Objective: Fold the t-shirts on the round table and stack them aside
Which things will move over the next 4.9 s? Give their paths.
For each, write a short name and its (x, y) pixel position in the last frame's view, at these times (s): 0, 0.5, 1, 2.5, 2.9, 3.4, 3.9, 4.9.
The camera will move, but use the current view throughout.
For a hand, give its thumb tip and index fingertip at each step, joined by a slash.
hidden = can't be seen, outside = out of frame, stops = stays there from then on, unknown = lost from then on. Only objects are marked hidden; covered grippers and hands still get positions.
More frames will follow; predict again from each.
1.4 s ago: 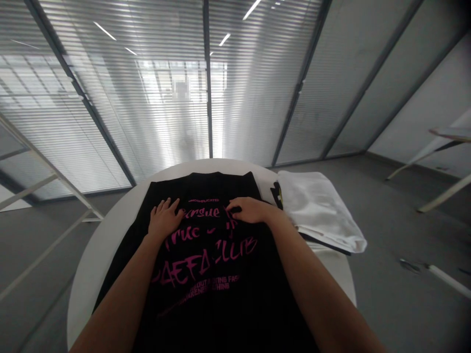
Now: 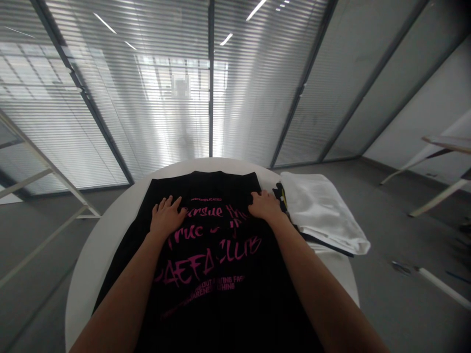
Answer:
right hand: (252, 205)/(253, 195) (251, 198)/(255, 198) (247, 202)/(252, 193) (271, 198)/(270, 194) (268, 205)/(258, 191) (253, 218)/(242, 203) (255, 205)/(244, 201) (234, 199)/(239, 188)

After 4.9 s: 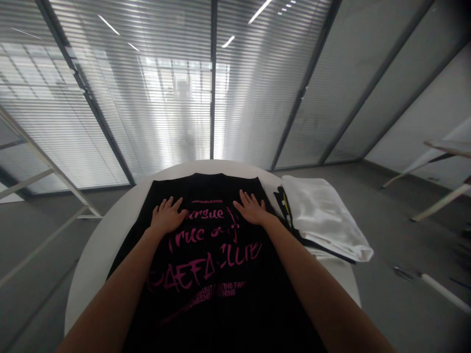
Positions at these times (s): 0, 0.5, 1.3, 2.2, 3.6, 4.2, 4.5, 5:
left hand: (186, 210)/(181, 199) (187, 196)/(181, 188) (185, 212)/(184, 200) (190, 219)/(190, 206) (187, 221)/(188, 211) stops
right hand: (235, 202)/(241, 192) (229, 192)/(234, 183) (235, 210)/(241, 199) (234, 213)/(239, 200) (246, 228)/(252, 215) (253, 212)/(258, 206) (256, 210)/(266, 204) (257, 210)/(256, 202)

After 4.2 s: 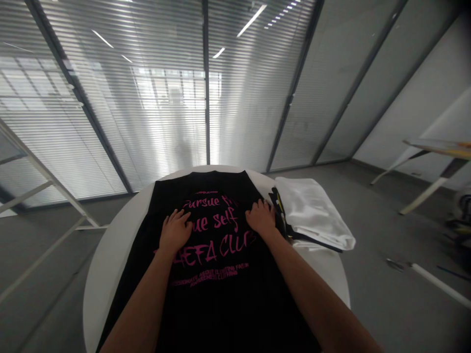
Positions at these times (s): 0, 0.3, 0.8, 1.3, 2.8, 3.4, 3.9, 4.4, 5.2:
left hand: (189, 222)/(190, 213) (189, 221)/(190, 213) (190, 221)/(190, 213) (190, 222)/(190, 213) (190, 222)/(190, 214) (189, 222)/(190, 213) (189, 222)/(190, 213) (190, 221)/(191, 213) (241, 178)/(242, 175)
right hand: (250, 211)/(254, 206) (253, 209)/(261, 204) (254, 209)/(252, 202) (252, 210)/(246, 204) (254, 207)/(256, 201) (253, 209)/(252, 204) (253, 208)/(253, 199) (253, 207)/(252, 198) (250, 208)/(245, 197)

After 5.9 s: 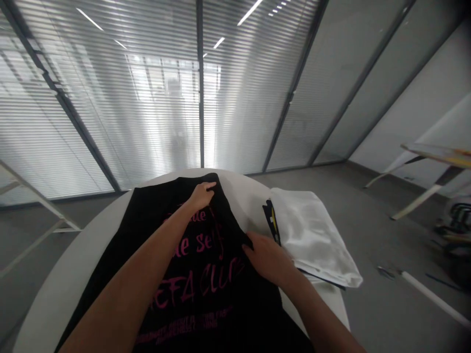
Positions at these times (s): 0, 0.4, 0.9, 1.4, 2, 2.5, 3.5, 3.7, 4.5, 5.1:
black t-shirt with pink lettering: (184, 277) (163, 271) (152, 276) (157, 276) (199, 257) (197, 267) (200, 269) (196, 272) (195, 284) (195, 286)
left hand: (212, 193)/(216, 183) (156, 182)/(159, 174) (132, 206)/(130, 201) (132, 224)/(128, 221) (175, 204)/(169, 195) (178, 245)/(183, 231) (173, 267)/(181, 244) (172, 281)/(180, 259) (152, 324)/(173, 288) (136, 328)/(156, 294)
right hand: (246, 246)/(244, 244) (159, 264)/(155, 256) (153, 274)/(151, 268) (187, 251)/(180, 243) (230, 219)/(225, 212) (214, 253)/(223, 241) (227, 282)/(229, 250) (237, 278)/(234, 264) outside/(169, 338) outside/(241, 351)

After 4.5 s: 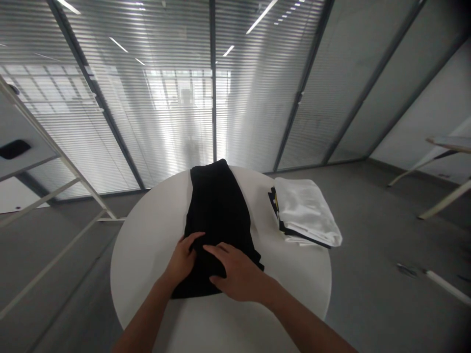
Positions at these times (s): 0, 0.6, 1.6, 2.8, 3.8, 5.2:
black t-shirt with pink lettering: (219, 227) (218, 228) (218, 231) (220, 237) (222, 253) (222, 241)
left hand: (193, 250)/(204, 233) (187, 244)/(194, 234) (184, 268)/(189, 264) (192, 245)/(194, 231) (192, 229)/(192, 231) (195, 197)/(192, 200)
right hand: (215, 278)/(207, 247) (255, 274)/(248, 262) (271, 293)/(246, 273) (256, 247)/(248, 242) (248, 225)/(246, 223) (237, 191)/(240, 188)

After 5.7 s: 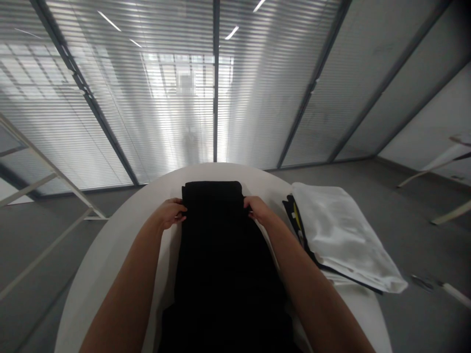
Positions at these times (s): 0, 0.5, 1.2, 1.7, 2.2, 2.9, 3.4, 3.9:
left hand: (187, 210)/(187, 203) (193, 201)/(193, 195) (189, 196)/(185, 190) (185, 202)/(180, 204) (182, 208)/(182, 209) (190, 202)/(188, 194) (192, 209)/(192, 198) (214, 209)/(211, 197)
right hand: (244, 204)/(241, 203) (238, 195)/(236, 196) (251, 189)/(253, 181) (251, 198)/(249, 189) (241, 205)/(237, 195) (241, 222)/(239, 200) (253, 225)/(242, 202) (222, 206)/(225, 193)

